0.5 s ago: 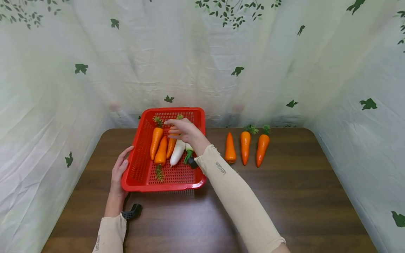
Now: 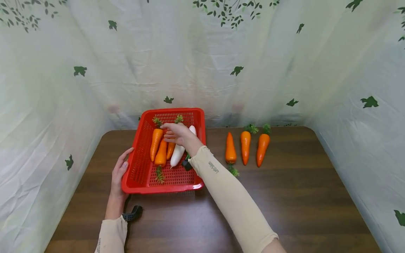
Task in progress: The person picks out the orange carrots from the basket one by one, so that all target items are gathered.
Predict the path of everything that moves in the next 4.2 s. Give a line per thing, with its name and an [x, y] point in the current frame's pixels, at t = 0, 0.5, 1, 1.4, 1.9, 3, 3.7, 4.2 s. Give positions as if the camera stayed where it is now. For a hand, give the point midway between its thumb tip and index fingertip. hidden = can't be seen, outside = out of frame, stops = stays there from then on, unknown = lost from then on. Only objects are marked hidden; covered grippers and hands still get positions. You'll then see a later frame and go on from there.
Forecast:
orange toy carrot: [156, 142] [156, 142] [155, 144] [154, 145] [149, 146] [154, 139] [170, 133] [186, 128]
right hand: [157, 127] [153, 130] [151, 130] [148, 133] [148, 137] [150, 128] [168, 119] [183, 116]

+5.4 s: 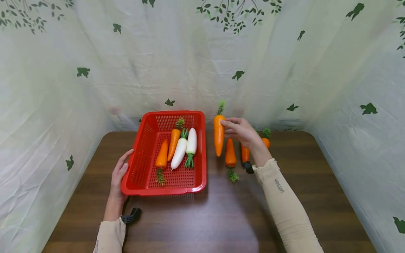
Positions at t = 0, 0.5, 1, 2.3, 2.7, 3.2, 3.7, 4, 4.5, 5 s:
orange toy carrot: [219, 133] [238, 137] [259, 138] [276, 153] stops
right hand: [216, 121] [235, 126] [256, 128] [273, 144] [276, 145] [277, 140] [261, 135] [244, 135] [225, 133] [211, 132]

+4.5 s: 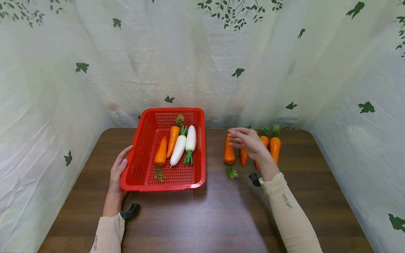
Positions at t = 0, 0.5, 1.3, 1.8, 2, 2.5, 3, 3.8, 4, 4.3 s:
orange toy carrot: [161, 153] [161, 153] [161, 153] [161, 153] [161, 153] [161, 153] [160, 153] [151, 154] stops
right hand: [224, 131] [211, 129] [190, 125] [174, 120] [166, 123] [158, 125] [149, 129] [144, 141] [143, 146] [140, 151]

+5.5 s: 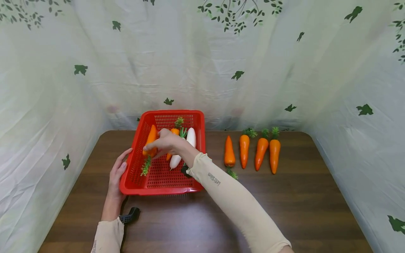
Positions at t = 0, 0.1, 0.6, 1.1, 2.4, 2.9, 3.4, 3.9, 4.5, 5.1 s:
orange toy carrot: [151, 142] [152, 140] [170, 132] [192, 131] [229, 139] [245, 140] [267, 146] [288, 147] [286, 152] [284, 153]
right hand: [141, 146] [144, 143] [164, 133] [186, 132] [222, 141] [240, 143] [262, 148] [281, 150] [281, 155] [284, 152]

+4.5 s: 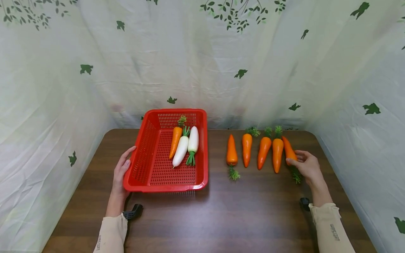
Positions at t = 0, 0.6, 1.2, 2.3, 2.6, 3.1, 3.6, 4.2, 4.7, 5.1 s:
right hand: [284, 155] [287, 151] [286, 141] [235, 134] [224, 131] [211, 125] [194, 119] [184, 117] [179, 118] [175, 120]

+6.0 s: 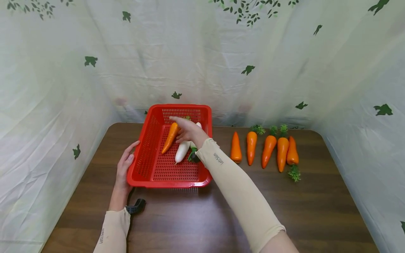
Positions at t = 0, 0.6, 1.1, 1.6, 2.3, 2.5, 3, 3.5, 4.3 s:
orange toy carrot: [171, 135] [162, 138] [160, 138] [155, 142] [159, 135] [161, 133] [170, 130] [186, 127] [217, 125]
right hand: [168, 122] [159, 129] [156, 134] [149, 141] [153, 134] [155, 131] [167, 127] [182, 123] [213, 121]

